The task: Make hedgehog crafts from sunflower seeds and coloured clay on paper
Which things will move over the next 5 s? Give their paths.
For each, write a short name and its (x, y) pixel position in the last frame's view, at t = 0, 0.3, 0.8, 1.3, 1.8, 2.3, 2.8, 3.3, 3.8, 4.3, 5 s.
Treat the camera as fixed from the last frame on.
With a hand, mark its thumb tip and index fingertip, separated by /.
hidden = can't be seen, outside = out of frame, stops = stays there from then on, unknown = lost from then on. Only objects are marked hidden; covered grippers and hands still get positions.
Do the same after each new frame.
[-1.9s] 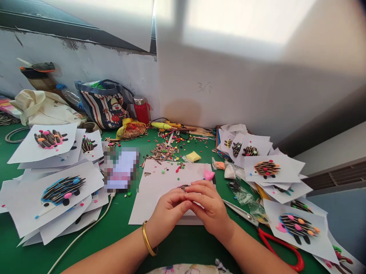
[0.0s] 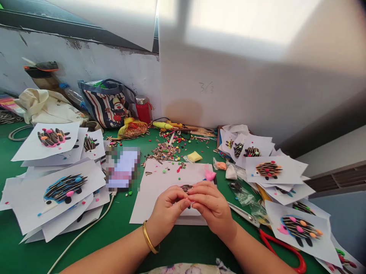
left hand: (192, 200)/(191, 205) (194, 201)/(198, 203) (193, 198)/(194, 201) (191, 197)/(189, 207) (192, 200)/(192, 204) (192, 197)/(194, 202) (191, 195)/(191, 205) (162, 181)/(192, 183) (147, 172)/(170, 167) (151, 171)/(175, 168) (154, 172)/(180, 170)
right hand: (194, 204)/(188, 200) (189, 205)/(183, 197) (191, 202)/(184, 194) (192, 202)/(187, 201) (192, 203)/(185, 198) (192, 203)/(187, 194) (190, 205)/(184, 196) (182, 218)/(171, 214) (167, 248)/(163, 203) (168, 237)/(166, 198) (187, 209)/(177, 207)

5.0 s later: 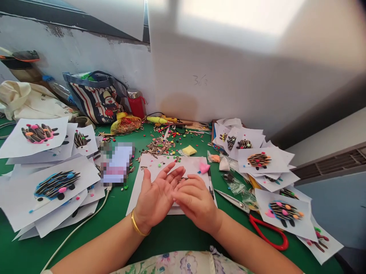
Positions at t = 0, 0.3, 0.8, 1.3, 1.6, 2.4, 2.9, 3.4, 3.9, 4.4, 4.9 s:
small plastic bag of orange clay: (214, 158) (214, 158) (214, 158) (214, 158) (214, 158) (214, 158) (214, 158) (214, 158) (214, 158) (211, 158) (190, 174)
tiny blue clay ball: hidden (199, 172) (189, 188) hidden hidden hidden hidden hidden hidden (191, 188) (191, 188)
left hand: (148, 166)/(174, 163) (146, 160)/(163, 161) (181, 193)/(180, 191) (182, 194)/(182, 192) (182, 194)/(182, 192) (181, 192)/(181, 193) (182, 191)/(181, 191) (182, 191)/(183, 192) (183, 190)/(183, 192) (176, 177)/(177, 178) (178, 183)/(182, 177)
right hand: (180, 199)/(170, 197) (203, 173)/(201, 172) (190, 188)/(188, 188) (191, 193)/(190, 191) (190, 193)/(189, 191) (188, 193)/(191, 192) (188, 191)/(188, 189) (186, 190)/(187, 190) (185, 191)/(187, 188) (216, 163)/(211, 155) (195, 179)/(188, 173)

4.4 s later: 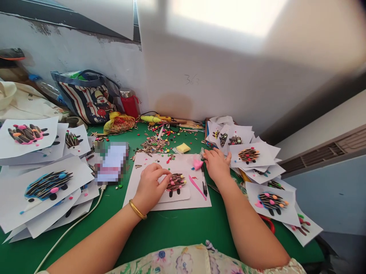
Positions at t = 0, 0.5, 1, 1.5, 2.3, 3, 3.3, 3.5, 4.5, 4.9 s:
small plastic bag of orange clay: (204, 155) (183, 170) (179, 180) (180, 181) (178, 183) (181, 178) (178, 183) (193, 163) (205, 155) (205, 155)
left hand: (169, 174)/(171, 175) (171, 179)/(175, 173) (176, 182)/(177, 179) (178, 184)/(180, 182) (175, 184)/(176, 188) (171, 176)/(176, 173) (175, 181)/(177, 183) (169, 174)/(169, 175) (180, 185)/(182, 192) (167, 175)/(189, 180)
right hand: (209, 159)/(204, 152) (187, 175)/(181, 169) (182, 180)/(178, 180) (181, 181)/(182, 179) (181, 184)/(181, 186) (185, 174)/(185, 176) (179, 183)/(180, 183) (197, 164)/(195, 162) (179, 189)/(173, 185) (184, 180)/(177, 176)

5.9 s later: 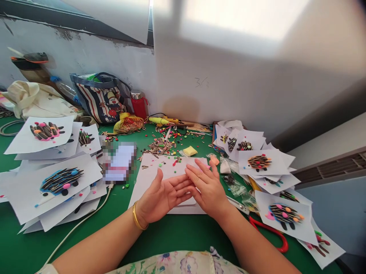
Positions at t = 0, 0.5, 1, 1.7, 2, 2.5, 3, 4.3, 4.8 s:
tiny orange clay ball: hidden hidden hidden hidden hidden (197, 172) (189, 174) (186, 176) (185, 176)
left hand: (162, 168)/(193, 175) (165, 169)/(194, 179) (164, 169)/(193, 177) (166, 169)/(194, 179) (166, 169)/(194, 177) (168, 169)/(180, 171) (174, 175)/(178, 174) (172, 175)/(179, 169) (173, 176)/(179, 170)
right hand: (189, 187)/(184, 172) (187, 190)/(180, 178) (190, 188)/(181, 179) (189, 188)/(181, 177) (191, 183)/(183, 174) (199, 174)/(196, 171) (190, 174)/(187, 172) (188, 175)/(184, 176) (186, 176)/(183, 177)

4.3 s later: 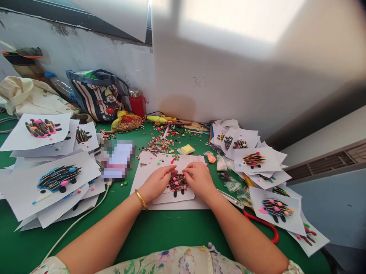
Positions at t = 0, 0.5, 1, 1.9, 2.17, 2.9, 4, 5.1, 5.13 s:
small plastic bag of white clay: (221, 164) (221, 164) (221, 164) (221, 164) (221, 164) (221, 164) (186, 169) (187, 182) (187, 182)
left hand: (170, 172)/(177, 166) (171, 173)/(177, 167) (170, 172)/(176, 165) (166, 166)/(171, 161) (167, 166)/(171, 161) (165, 163)/(168, 160) (174, 173)/(180, 172) (180, 185)/(181, 188) (180, 184)/(182, 187)
right hand: (185, 172)/(182, 173) (184, 173)/(180, 174) (219, 157)/(214, 154) (212, 157)/(212, 160) (217, 157)/(214, 157) (238, 155)/(234, 151) (184, 176)/(182, 162) (185, 185)/(183, 187) (185, 185)/(183, 186)

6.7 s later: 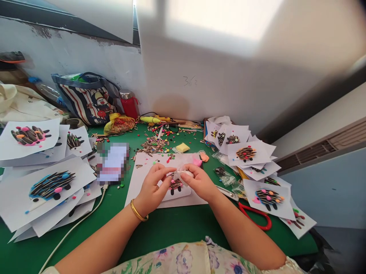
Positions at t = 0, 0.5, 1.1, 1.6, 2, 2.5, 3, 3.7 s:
small plastic bag of white clay: (181, 176) (181, 178) (179, 177) (179, 185) (180, 185) (178, 189) (178, 188) (175, 189)
left hand: (170, 176)/(177, 171) (174, 179)/(180, 173) (172, 176)/(173, 175) (173, 177)/(173, 180) (174, 177)/(174, 178) (174, 180)/(175, 184) (174, 178)/(175, 180) (174, 178)/(174, 183)
right hand: (180, 174)/(179, 174) (181, 172)/(175, 169) (179, 176)/(178, 170) (179, 176)/(179, 177) (180, 175)/(182, 179) (179, 182)/(178, 183) (185, 181)/(185, 182) (182, 181)/(182, 181)

